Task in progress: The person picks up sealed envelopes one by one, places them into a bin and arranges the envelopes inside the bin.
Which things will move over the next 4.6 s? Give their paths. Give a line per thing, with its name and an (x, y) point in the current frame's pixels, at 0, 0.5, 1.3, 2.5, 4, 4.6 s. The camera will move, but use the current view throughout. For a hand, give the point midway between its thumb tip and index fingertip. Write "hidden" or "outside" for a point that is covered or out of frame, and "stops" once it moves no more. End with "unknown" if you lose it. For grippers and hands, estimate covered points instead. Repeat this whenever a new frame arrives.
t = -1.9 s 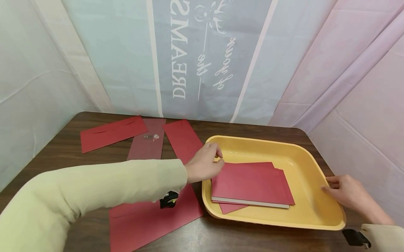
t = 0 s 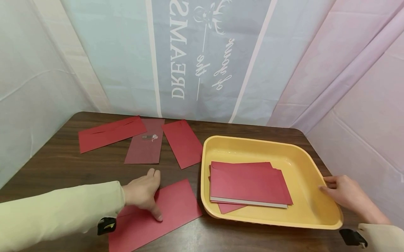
red envelope: (153, 216) (153, 216) (153, 215) (152, 203) (152, 209) (152, 209)
left hand: (162, 202) (144, 213) (133, 217) (138, 194) (134, 196) (135, 195)

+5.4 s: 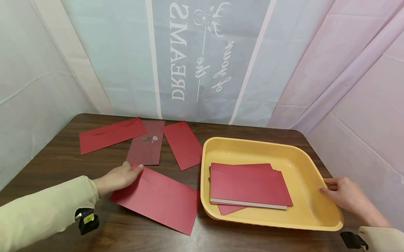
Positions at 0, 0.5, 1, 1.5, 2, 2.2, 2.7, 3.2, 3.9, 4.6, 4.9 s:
red envelope: (158, 197) (158, 195) (158, 180) (158, 165) (162, 164) (161, 162) (169, 163) (187, 162) (213, 167) (232, 173) (239, 176)
left hand: (134, 166) (135, 166) (131, 158) (124, 147) (128, 146) (128, 144) (137, 143) (154, 141) (185, 152) (210, 156) (216, 157)

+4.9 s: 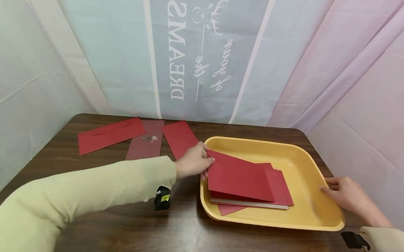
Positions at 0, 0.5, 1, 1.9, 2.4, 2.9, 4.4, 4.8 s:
red envelope: (239, 176) (243, 178) (248, 181) stops
red envelope: (182, 143) (182, 143) (182, 143) (182, 143) (182, 143) (182, 143) (171, 153) (164, 158)
left hand: (215, 158) (224, 161) (224, 170) (222, 171) (221, 156) (198, 150) (186, 172) (183, 181)

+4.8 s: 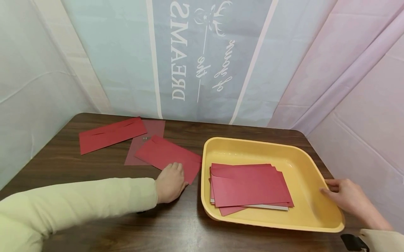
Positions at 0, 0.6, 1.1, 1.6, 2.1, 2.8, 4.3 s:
left hand: (184, 181) (188, 179) (178, 164) (151, 151) (146, 154) (144, 157) (139, 144)

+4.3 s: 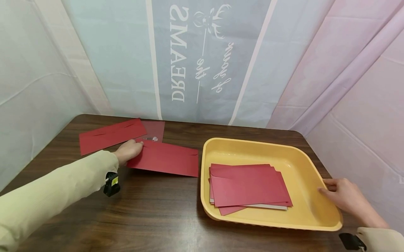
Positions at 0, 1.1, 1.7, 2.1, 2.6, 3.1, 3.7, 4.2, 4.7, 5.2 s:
red envelope: (165, 158) (162, 147) (169, 145) (174, 143) (188, 149) (202, 156) (222, 158) (236, 170) (241, 174) (244, 179)
left hand: (139, 144) (132, 133) unknown

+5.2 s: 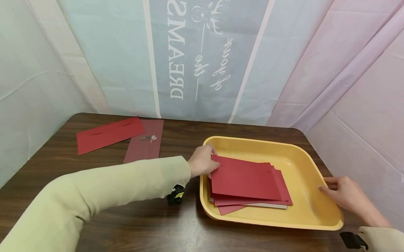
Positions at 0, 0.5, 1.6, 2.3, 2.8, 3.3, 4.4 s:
dark red envelope with emblem: (145, 141) (145, 141) (145, 141) (145, 141) (145, 141) (145, 141) (153, 148)
red envelope: (111, 134) (111, 134) (111, 134) (111, 134) (111, 134) (111, 134) (94, 147)
left hand: (221, 162) (220, 164) (224, 166) (192, 155) (167, 157) (152, 157) (156, 167)

